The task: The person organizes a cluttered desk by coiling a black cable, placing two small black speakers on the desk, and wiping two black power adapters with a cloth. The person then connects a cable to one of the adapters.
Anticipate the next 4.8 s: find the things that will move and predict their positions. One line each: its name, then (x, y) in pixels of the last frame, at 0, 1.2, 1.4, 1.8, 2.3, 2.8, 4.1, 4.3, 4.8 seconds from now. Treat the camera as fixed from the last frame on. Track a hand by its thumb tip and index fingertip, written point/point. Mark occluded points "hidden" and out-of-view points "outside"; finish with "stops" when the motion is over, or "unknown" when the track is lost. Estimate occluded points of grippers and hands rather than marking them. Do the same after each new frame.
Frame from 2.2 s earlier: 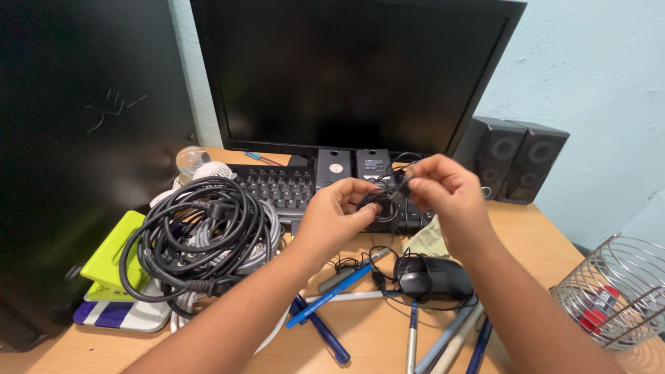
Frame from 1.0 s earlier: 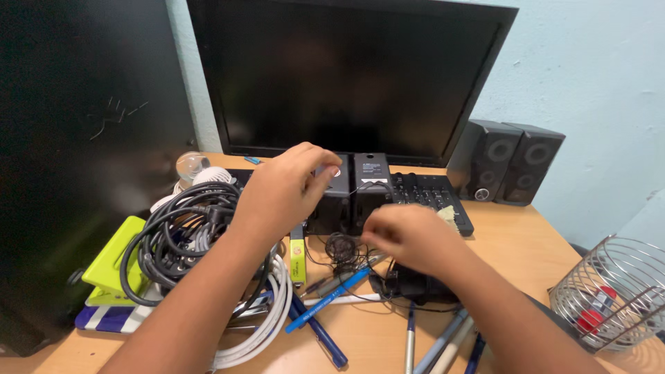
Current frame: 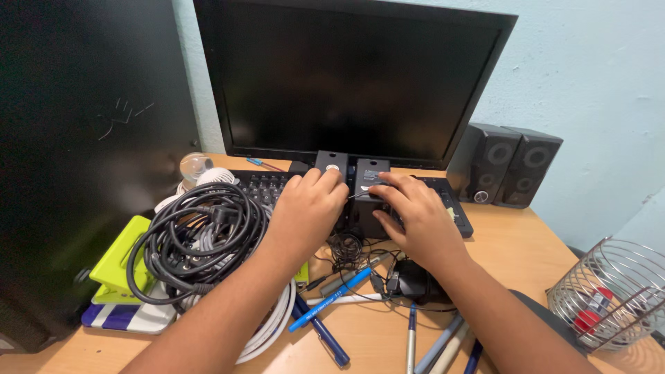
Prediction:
thin black speaker cable: (347, 249) (372, 178) (380, 172) (386, 184) (383, 183) (385, 189) (379, 185) (381, 184) (374, 186)
small black speaker with round sticker: (330, 185) (334, 171) stops
left hand: (339, 200)/(337, 195) (355, 187)/(367, 132) (366, 184)/(378, 163) (369, 196)/(376, 184) (357, 177)/(352, 173) (363, 180)/(359, 179) (375, 195)/(372, 175) (374, 194)/(372, 175) (366, 185)/(372, 175)
right hand: (377, 215)/(374, 190) (382, 206)/(373, 193) (400, 190)/(401, 177) (376, 219)/(371, 185) (406, 186)/(392, 191) (408, 181)/(397, 183) (386, 194)/(392, 187) (389, 193)/(394, 189) (388, 193)/(384, 174)

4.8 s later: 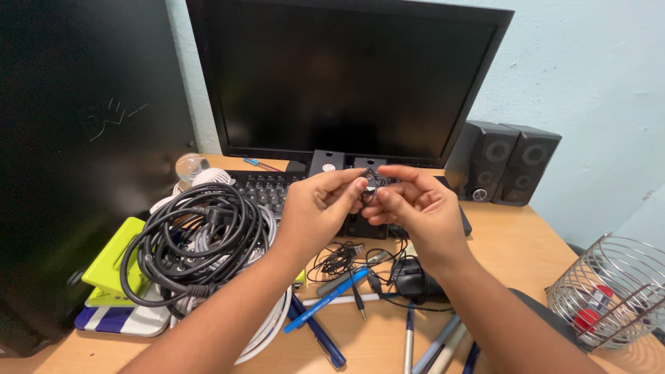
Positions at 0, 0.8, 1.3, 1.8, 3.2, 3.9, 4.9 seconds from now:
thin black speaker cable: (371, 185) (373, 188) (376, 192) (388, 193) (382, 196) (378, 204) (404, 168)
left hand: (363, 184)/(369, 174) (368, 195)/(371, 191) (372, 200)/(374, 197) (378, 211)/(372, 206) (369, 206)/(370, 195) (366, 197)/(365, 192) (376, 200)/(381, 181)
right hand: (385, 192)/(381, 173) (392, 198)/(388, 191) (388, 201)/(384, 191) (398, 190)/(403, 182) (393, 194)/(387, 186) (387, 215)/(391, 207) (389, 191)/(383, 176)

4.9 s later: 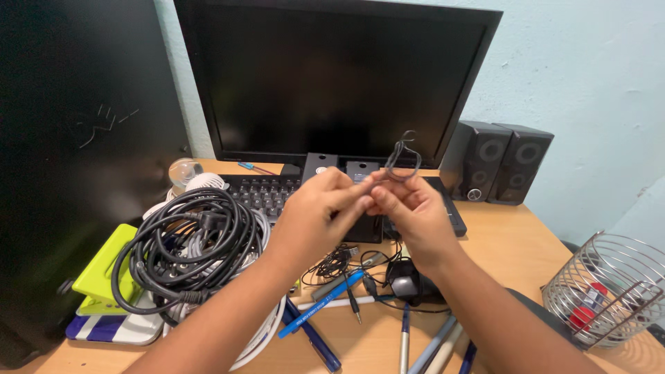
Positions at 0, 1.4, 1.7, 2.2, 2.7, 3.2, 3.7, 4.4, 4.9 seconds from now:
thin black speaker cable: (395, 168) (311, 146) (389, 186) (381, 201) (378, 188) (381, 182) (374, 193) (375, 201) (373, 201)
small black speaker with round sticker: (319, 168) (298, 191) (309, 174) stops
small black speaker with rectangular label: (363, 203) (370, 213) (372, 232) stops
left hand: (367, 201)/(372, 181) (184, 132)/(197, 136) (243, 114)/(251, 111) (329, 231)/(302, 216) (373, 205)/(365, 193) (362, 198)/(365, 198) (359, 204)/(363, 205) (361, 204)/(366, 205) (364, 207)/(365, 208)
right hand: (380, 192)/(375, 177) (473, 166)/(463, 167) (462, 160)/(461, 156) (431, 166)/(431, 155) (407, 180)/(416, 166) (419, 172)/(425, 149) (389, 197)/(383, 186) (388, 202)/(383, 196) (383, 204)/(377, 197)

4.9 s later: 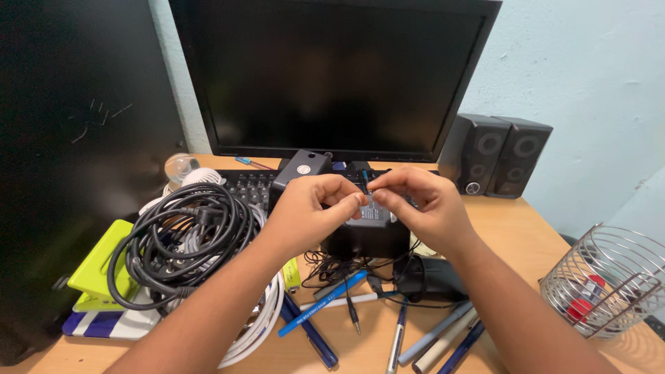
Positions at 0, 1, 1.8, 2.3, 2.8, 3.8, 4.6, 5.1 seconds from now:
thin black speaker cable: (369, 194) (367, 210) (352, 161) (355, 120) (366, 62) (354, 210) (346, 216) (344, 219)
left hand: (359, 200)/(361, 202) (346, 199)/(349, 212) (247, 120)/(256, 147) (271, 119)/(265, 133) (293, 155)/(284, 105) (328, 198)/(330, 194) (330, 198)/(331, 197) (336, 213)/(344, 202)
right hand: (378, 197)/(373, 190) (445, 151)/(446, 139) (425, 155)/(414, 165) (451, 137)/(445, 137) (441, 146)/(445, 123) (442, 143)/(431, 164) (406, 206)/(398, 193) (411, 214)/(406, 208)

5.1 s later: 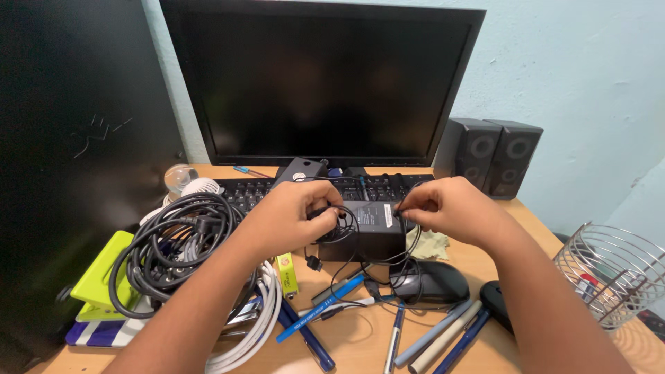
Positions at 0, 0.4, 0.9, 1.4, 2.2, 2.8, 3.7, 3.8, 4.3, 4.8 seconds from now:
thin black speaker cable: (341, 223) (349, 238) (322, 199) (333, 219) (365, 235) (349, 198) (370, 198) (363, 207) (367, 223) (343, 156)
left hand: (331, 218)/(340, 207) (342, 234)/(362, 215) (314, 175)/(331, 170) (319, 181)/(331, 201) (363, 206)/(370, 220) (329, 167)/(346, 174) (309, 159)/(308, 141) (350, 191)/(355, 163) (364, 208)/(359, 218) (272, 137)/(277, 148)
right hand: (406, 217)/(402, 211) (395, 212)/(410, 213) (389, 206)/(392, 199) (405, 176)/(383, 165) (412, 167)/(405, 156) (346, 228)/(333, 203) (391, 190)/(387, 215) (378, 199)/(376, 223) (377, 199)/(382, 223) (405, 175)/(410, 206)

